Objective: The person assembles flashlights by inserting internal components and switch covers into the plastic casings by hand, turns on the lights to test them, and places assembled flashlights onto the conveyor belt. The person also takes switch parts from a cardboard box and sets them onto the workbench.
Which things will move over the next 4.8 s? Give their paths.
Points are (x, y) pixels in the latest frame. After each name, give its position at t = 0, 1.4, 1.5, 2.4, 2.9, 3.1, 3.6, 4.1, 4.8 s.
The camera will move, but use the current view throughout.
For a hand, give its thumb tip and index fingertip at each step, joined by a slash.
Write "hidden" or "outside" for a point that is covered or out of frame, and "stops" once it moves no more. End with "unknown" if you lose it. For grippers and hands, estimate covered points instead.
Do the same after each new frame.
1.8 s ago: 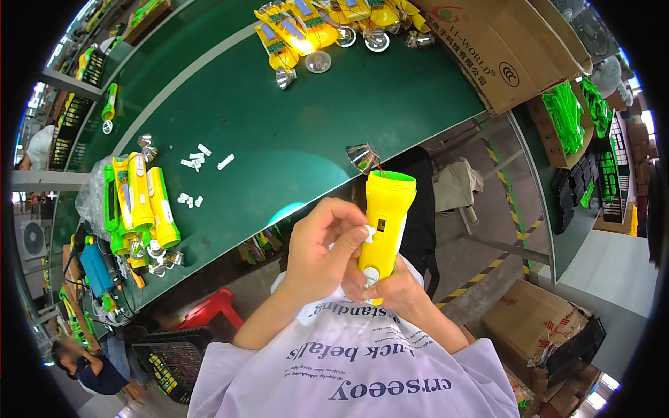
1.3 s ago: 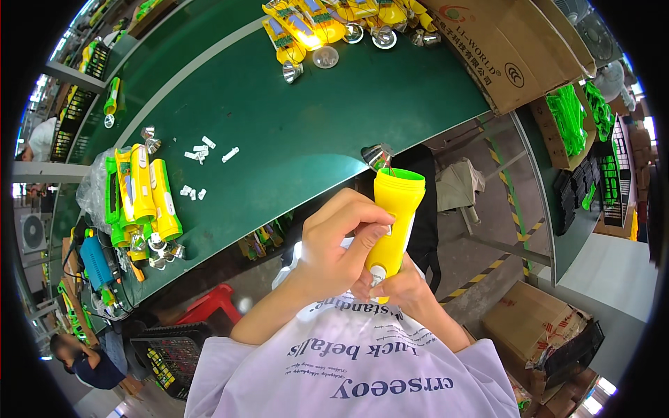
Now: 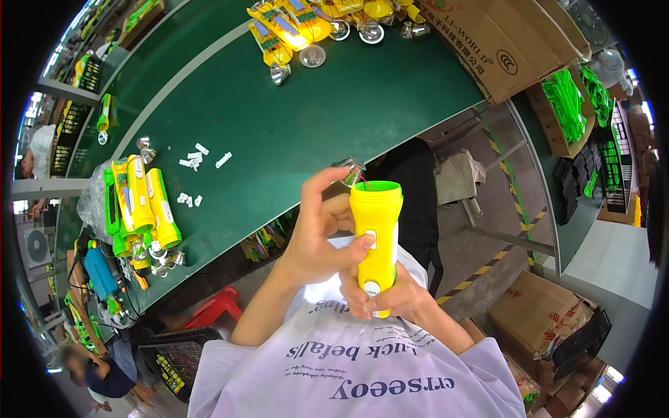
yellow and green flashlight: (376, 242) (384, 233) (384, 232) (360, 214) (314, 216) (308, 222) (326, 235) (373, 264) (404, 251)
small white switch button: (371, 239) (368, 218) (367, 218) hidden hidden hidden hidden hidden hidden
left hand: (371, 240)/(347, 177) (366, 215)/(381, 203) (364, 216)/(380, 205) (365, 217)/(366, 194) (336, 238)/(290, 176) (338, 249)/(287, 179) (374, 260)/(320, 195) (359, 289)/(348, 234) (392, 273)/(384, 237)
right hand: (368, 308)/(353, 278) (364, 289)/(351, 254) (364, 289)/(352, 255) (352, 266)/(360, 214) (392, 240)/(393, 198) (395, 247)/(394, 199) (383, 196)/(376, 197) (381, 280)/(391, 237) (462, 209)/(432, 224)

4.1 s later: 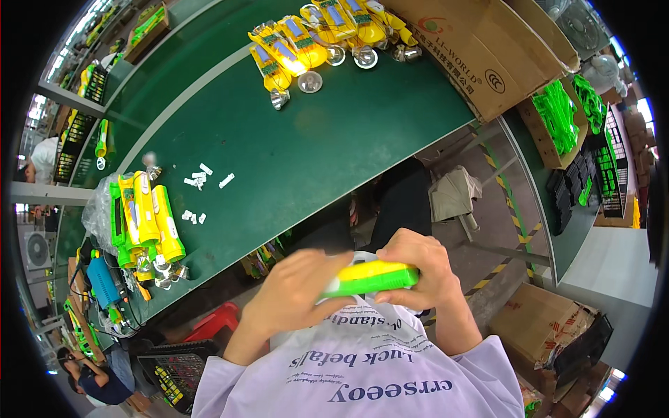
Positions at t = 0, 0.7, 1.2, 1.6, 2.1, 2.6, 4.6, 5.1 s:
yellow and green flashlight: (361, 279) (392, 268) (389, 263) (368, 235) (376, 216) (167, 74) (149, 76) (149, 76)
left hand: (352, 303)/(341, 252) (383, 288)/(375, 255) (375, 293)/(362, 254) (335, 257)/(359, 265) (348, 269)/(351, 244) (149, 83)/(167, 89) outside outside
right hand: (372, 295)/(380, 255) (447, 227)/(420, 242) (454, 208)/(424, 223) (359, 254)/(358, 245) (366, 227)/(360, 231) (359, 162)/(370, 172) (363, 173)/(370, 178) (350, 160)/(363, 167)

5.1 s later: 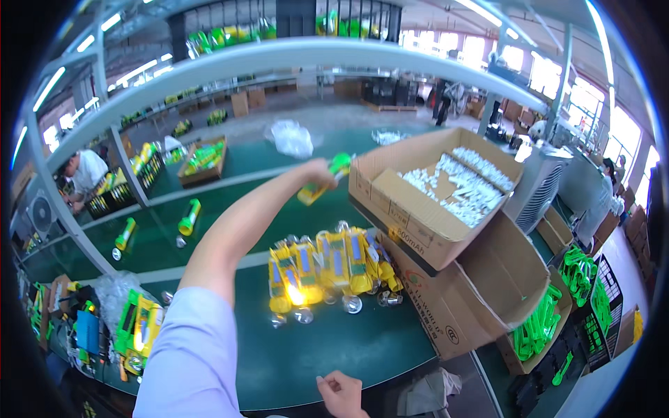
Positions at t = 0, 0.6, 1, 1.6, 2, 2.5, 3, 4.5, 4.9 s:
yellow and green flashlight: (324, 180) (305, 410) outside outside outside outside outside outside outside
left hand: (306, 181)/(301, 172) outside/(291, 416) outside outside outside outside outside outside (172, 357)/(172, 352)
right hand: (308, 385)/(317, 391) outside/(293, 416) outside outside outside outside outside outside outside

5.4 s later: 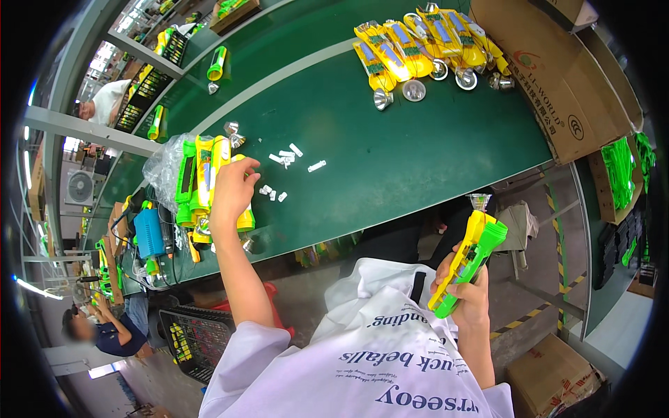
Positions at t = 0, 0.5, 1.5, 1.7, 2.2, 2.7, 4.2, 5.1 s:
yellow and green flashlight: (466, 261) (484, 263) (503, 247) (506, 251) (508, 250) (510, 256) (509, 261) (469, 250)
left hand: (257, 175)/(257, 165) outside (571, 134)/(560, 119) (573, 128)/(558, 118) (578, 119)/(565, 109) (574, 123)/(564, 115) (579, 117)/(572, 113) (307, 178)/(316, 165)
right hand: (452, 291)/(455, 246) (466, 288)/(471, 255) (487, 257)/(489, 245) (490, 258)/(493, 246) (492, 257)/(494, 245) (496, 259)/(499, 249) (501, 261)/(503, 251) (453, 279)/(453, 250)

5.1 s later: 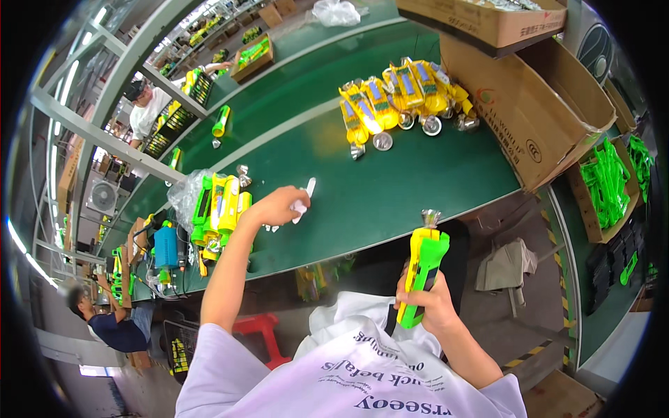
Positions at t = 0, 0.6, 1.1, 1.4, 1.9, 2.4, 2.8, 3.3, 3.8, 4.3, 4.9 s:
yellow and green flashlight: (421, 274) (385, 286) (391, 287) (396, 288) (401, 287) (401, 289) (402, 287) (405, 287) (409, 287) (412, 287) (398, 288)
white oblong plastic cover: hidden (285, 211) (326, 236) (335, 236) (340, 238) (347, 241) (378, 277) (389, 281) (395, 277) (396, 278) hidden
left hand: (298, 213)/(305, 203) (282, 215)/(283, 202) (320, 244)/(320, 239) (325, 245)/(328, 231) (328, 244)/(337, 233) (340, 248)/(354, 235) (371, 283)/(380, 263) (381, 289)/(391, 268) (386, 287)/(396, 266) (391, 287)/(396, 277) (397, 288)/(391, 282)
right hand: (404, 298)/(408, 274) (363, 306)/(371, 291) (369, 303)/(379, 283) (374, 304)/(384, 282) (378, 303)/(389, 284) (378, 305)/(389, 285) (379, 303)/(390, 282) (380, 299)/(395, 276) (382, 301)/(398, 276) (387, 302)/(398, 281) (375, 302)/(391, 281)

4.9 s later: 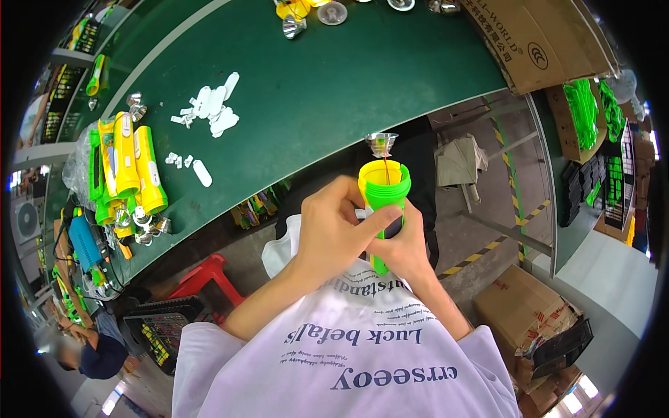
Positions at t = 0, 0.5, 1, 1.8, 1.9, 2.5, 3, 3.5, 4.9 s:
yellow and green flashlight: (384, 211) (380, 217) (365, 233) (354, 212) (357, 206) (407, 186) (397, 193) (395, 206) (389, 205)
white oblong plastic cover: hidden hidden hidden (363, 204) (369, 199) (394, 193) (417, 188) (416, 203) (409, 196)
small white switch button: hidden hidden hidden hidden hidden (191, 125) (281, 152) (393, 194) (382, 182)
left hand: (385, 213)/(372, 204) (391, 223)/(378, 191) (373, 267)/(391, 217) (361, 157)/(373, 149) (370, 156)/(371, 152) (187, 130)/(188, 124) (272, 143)/(272, 141) (389, 196)/(390, 189) (383, 184)/(383, 147)
right hand: (356, 236)/(368, 201) (355, 254)/(361, 232) (347, 274)/(350, 238) (343, 271)/(330, 231) (350, 264)/(336, 217) (401, 241)/(380, 184) (383, 260)/(369, 191) (379, 276)/(369, 243) (381, 270)/(372, 252)

